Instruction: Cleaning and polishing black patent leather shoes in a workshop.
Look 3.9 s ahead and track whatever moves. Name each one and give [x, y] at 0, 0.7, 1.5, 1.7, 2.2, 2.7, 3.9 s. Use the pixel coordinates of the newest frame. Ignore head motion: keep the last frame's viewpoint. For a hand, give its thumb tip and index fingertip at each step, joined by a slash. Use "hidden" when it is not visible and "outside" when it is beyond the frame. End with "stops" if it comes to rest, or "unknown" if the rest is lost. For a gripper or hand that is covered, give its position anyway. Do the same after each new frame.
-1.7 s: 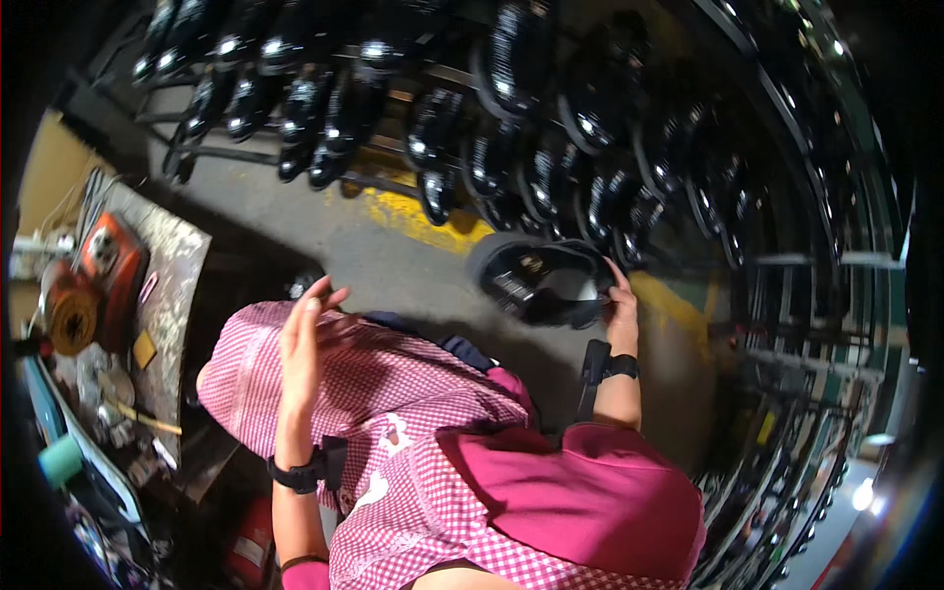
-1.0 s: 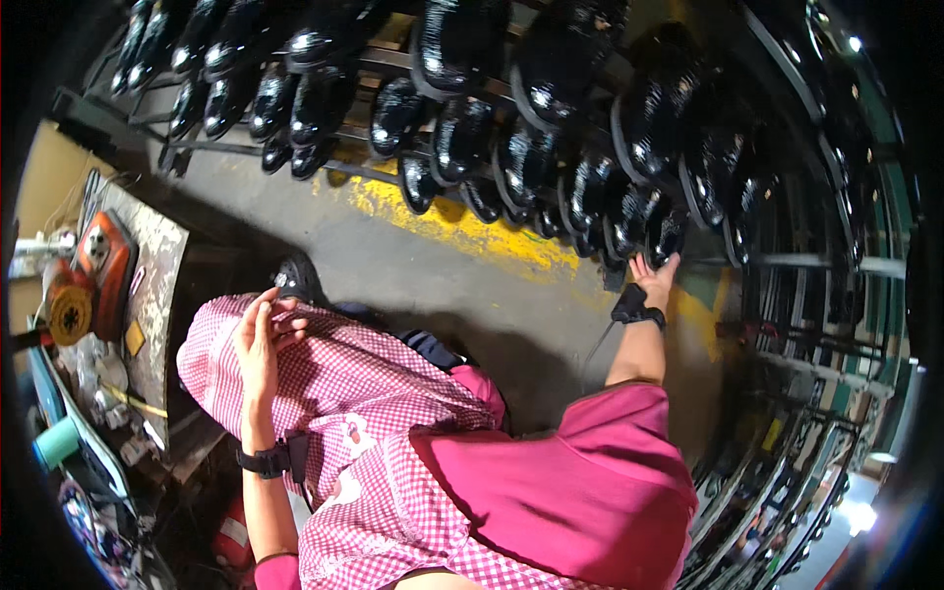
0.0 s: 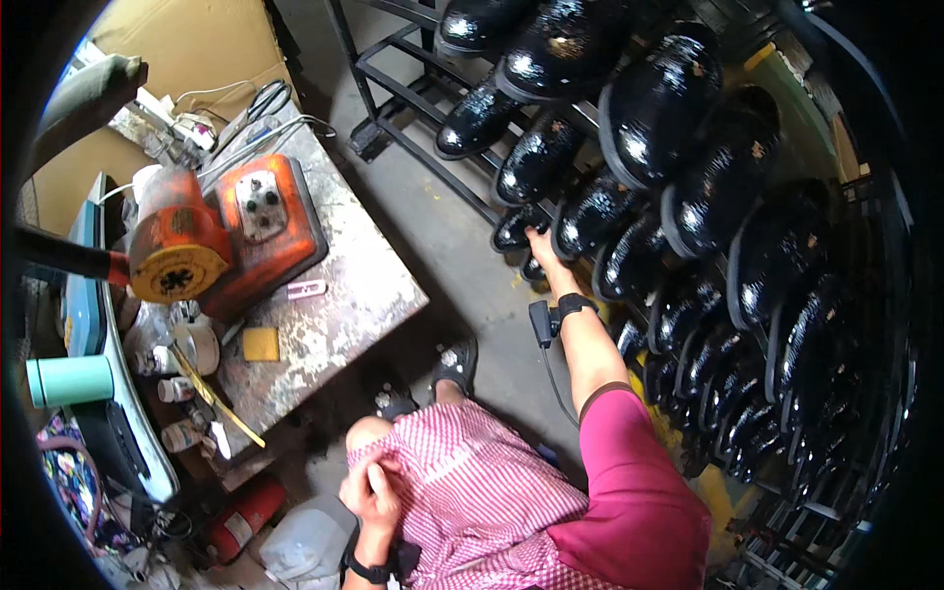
black patent leather shoe: [518, 229] [476, 296] [347, 576] [343, 589] [304, 532] [246, 260] [183, 130]
left hand: [371, 462]/[378, 451] [376, 458]/[387, 450] [429, 449]/[356, 392] [368, 457]/[342, 411] [347, 445]/[333, 397] [398, 440]/[377, 411] [379, 443]/[368, 418]
right hand: [522, 226]/[544, 214] [502, 297]/[502, 281] [504, 473]/[479, 473] [506, 438]/[517, 387] [524, 393]/[512, 346] [472, 184]/[448, 183] [359, 44]/[352, 53]

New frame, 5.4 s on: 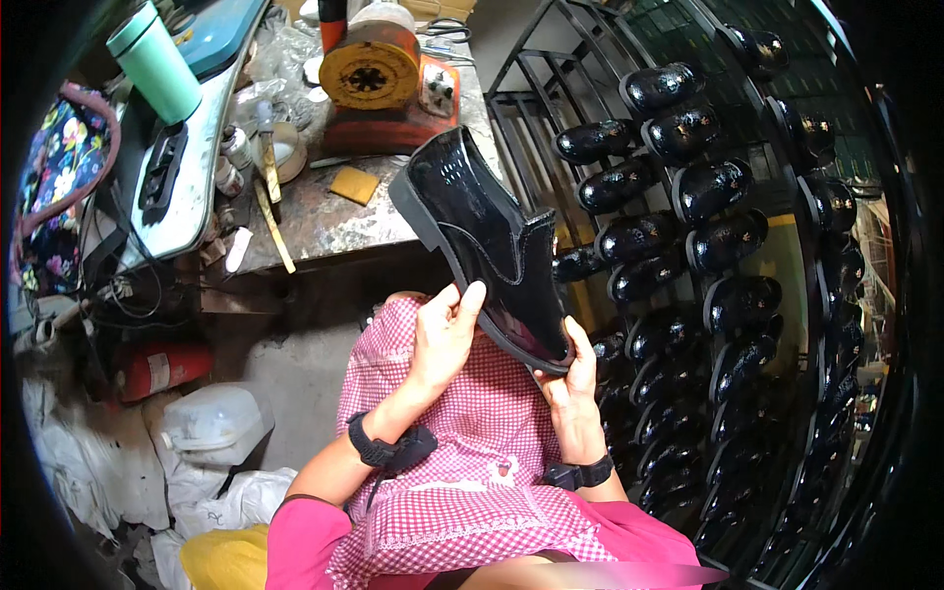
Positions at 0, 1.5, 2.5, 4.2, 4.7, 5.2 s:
black patent leather shoe: [487, 251] [451, 309] [297, 371] [295, 401] stops
wooden-handled applicator brush with gray wrapped tip: [268, 150] [268, 150] [266, 151] [315, 345] [305, 323] [310, 333]
left hand: [476, 290]/[483, 291] [347, 295]/[302, 260] [271, 382]/[289, 364] [273, 391]/[283, 377] [275, 403]/[288, 388] [274, 403]/[281, 384]
right hand: [572, 318]/[549, 313] [546, 352]/[570, 309] [272, 170]/[280, 188] [359, 310]/[361, 306] [354, 296]/[356, 292] [356, 299]/[356, 293]

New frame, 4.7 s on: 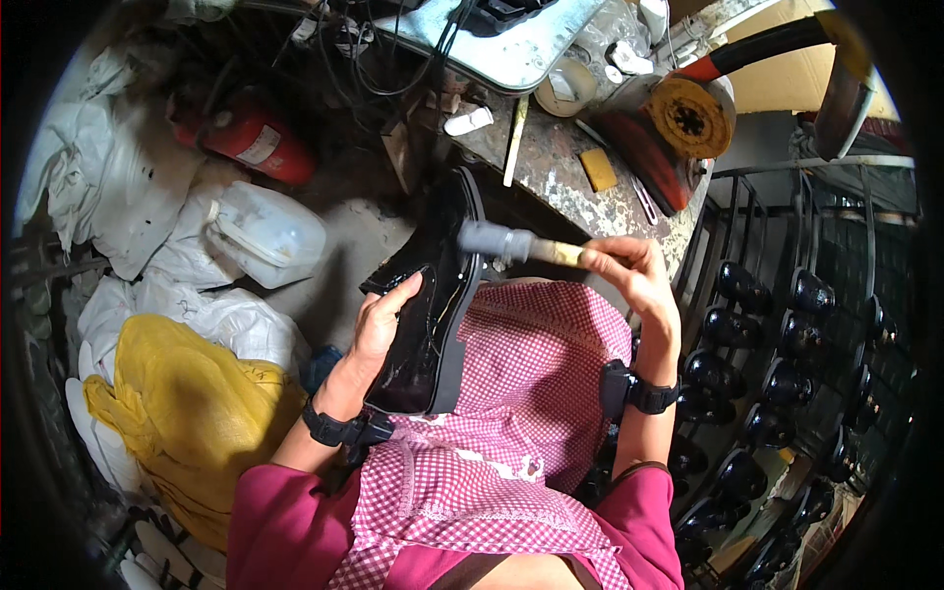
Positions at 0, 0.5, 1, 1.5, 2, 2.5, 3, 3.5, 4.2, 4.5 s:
black patent leather shoe: [428, 295] [430, 287] [421, 288] [590, 267] [705, 298] [727, 279] [765, 213] [779, 179] [677, 273] [620, 305]
wooden-handled applicator brush with gray wrapped tip: [537, 249] [534, 260] [594, 211] [726, 334] [756, 355] [764, 345] [807, 281] [824, 242] [733, 350] [695, 363]
left hand: [412, 281]/[434, 278] [414, 280]/[429, 269] [404, 259]/[437, 257] [567, 241]/[606, 256] [709, 266]/[730, 291] [730, 249]/[743, 275] [616, 271]/[623, 283] [616, 265]/[622, 277] [674, 253]/[688, 262] [630, 291]/[633, 284]
right hand: [584, 264]/[580, 261] [582, 267]/[577, 261] [622, 249]/[611, 242] [664, 350]/[651, 356] [701, 379]/[698, 343] [714, 355]/[711, 333] [763, 253]/[770, 271] [789, 210]/[792, 231] [665, 364]/[673, 354] [663, 389]/[661, 379]

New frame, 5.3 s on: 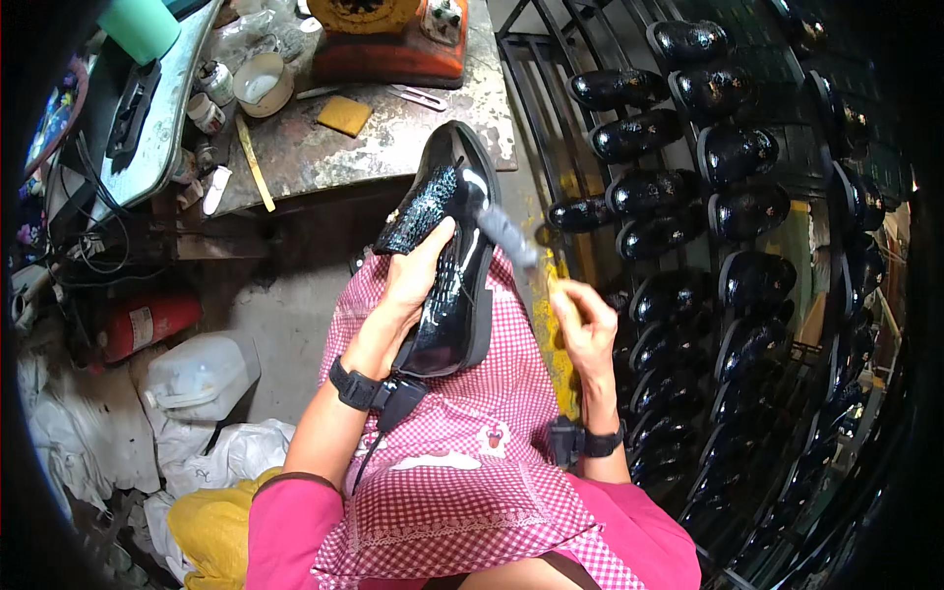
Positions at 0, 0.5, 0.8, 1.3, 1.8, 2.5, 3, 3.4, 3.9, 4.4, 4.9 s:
black patent leather shoe: [447, 254] [451, 250] [448, 244] [212, 237] [179, 353] [537, 252] [572, 213] [563, 179] stops
black patent leather shoe: [580, 215] [580, 215] [580, 215] [580, 215] [580, 215] [580, 215] [580, 215] [580, 215] [598, 241] [589, 311] [637, 257]
wooden-handled applicator brush with gray wrapped tip: [531, 263] [547, 230] [544, 224] [438, 80] [254, 73] [252, 87] stops
left hand: [452, 223]/[451, 211] [452, 222]/[447, 209] [452, 216]/[455, 202] [186, 273]/[222, 234] [249, 366]/[235, 354] [479, 319]/[489, 279] [436, 255]/[444, 251] [434, 249]/[442, 244] [450, 247]/[456, 246] [443, 247]/[448, 245] [430, 248]/[437, 245]
right hand: [556, 300]/[557, 288] [568, 265]/[569, 255] [568, 258]/[572, 249] [478, 143]/[473, 117] [264, 106]/[266, 68] [562, 314]/[563, 266] [554, 245]/[554, 244] [552, 197]/[531, 217] [584, 248]/[575, 255] [570, 355]/[562, 356] [600, 312]/[592, 288]

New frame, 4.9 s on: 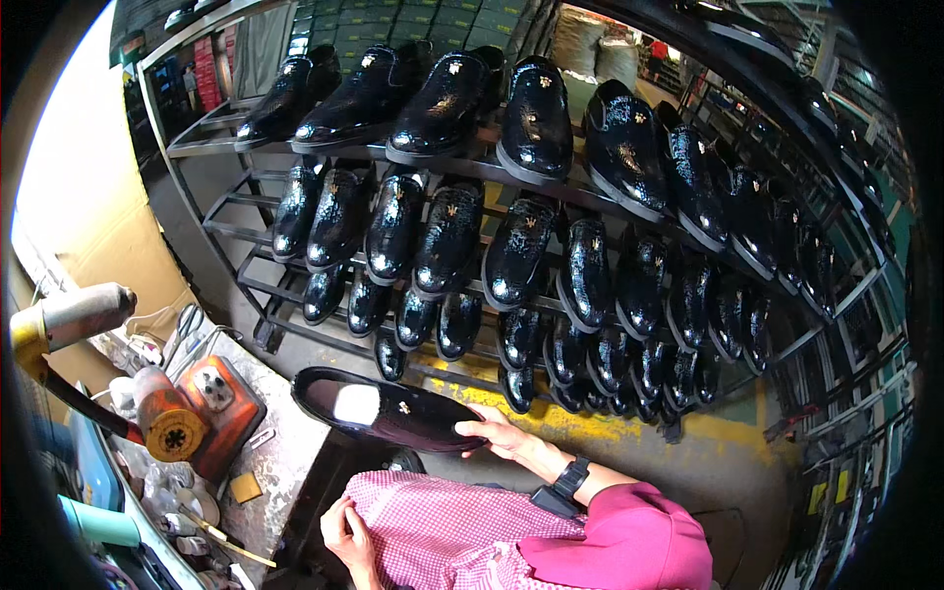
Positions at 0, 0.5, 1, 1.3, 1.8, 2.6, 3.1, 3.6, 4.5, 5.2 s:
black patent leather shoe: [391, 412] [291, 399] [210, 379] [180, 353] [175, 348] [218, 389] [262, 427] [184, 342] [171, 325] [287, 453]
left hand: [348, 511]/[349, 505] [351, 505]/[350, 501] [354, 509]/[351, 504] [353, 509]/[350, 505] [352, 510]/[350, 506] [352, 512]/[350, 506] [352, 508]/[350, 502] [355, 508]/[352, 503] [355, 510]/[351, 504] [319, 521]/[324, 510]
right hand: [459, 425]/[448, 412] [404, 394]/[391, 393] [291, 354]/[285, 368] [237, 328]/[232, 346] [221, 349]/[234, 310] [318, 355]/[311, 358] [367, 371]/[358, 386] [255, 290]/[249, 303] [235, 270]/[233, 278] [392, 373]/[374, 392]

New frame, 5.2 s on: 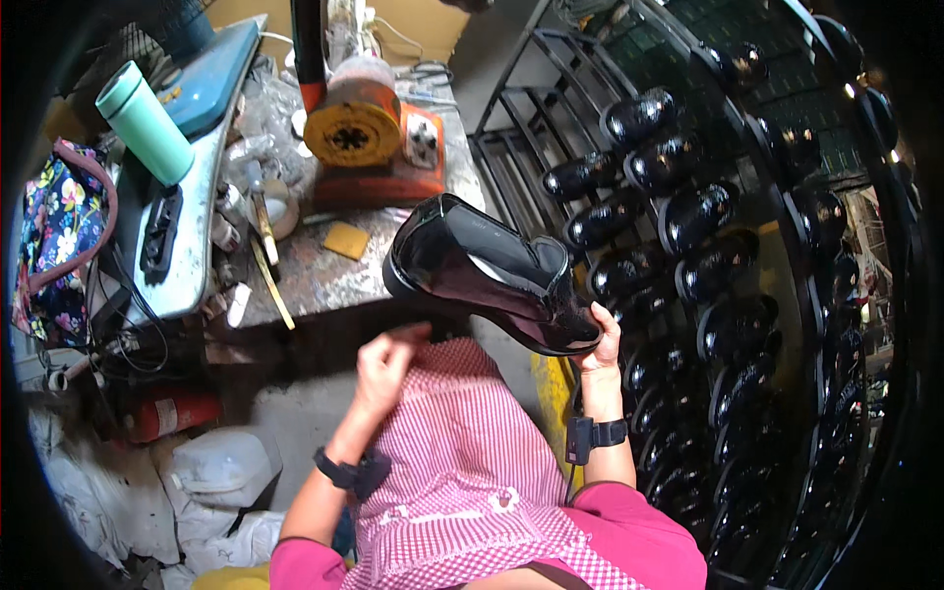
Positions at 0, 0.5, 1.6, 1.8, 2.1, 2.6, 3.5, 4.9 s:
black patent leather shoe: [494, 277] [522, 387] [505, 404] [506, 400] [496, 395] [457, 399] [439, 398] [441, 391]
left hand: [408, 342]/[420, 338] [464, 360]/[481, 345] [444, 414]/[419, 346] [437, 404]/[422, 346] [373, 373]/[375, 348] [461, 393]/[478, 393] [433, 381]/[461, 378] [437, 365]/[472, 362]
right hand: [598, 305]/[567, 301] [608, 351]/[580, 353] [588, 400]/[590, 372] [588, 391]/[590, 366] [585, 398]/[587, 371] [545, 387]/[544, 365] [486, 392]/[508, 357] [528, 345]/[519, 341]

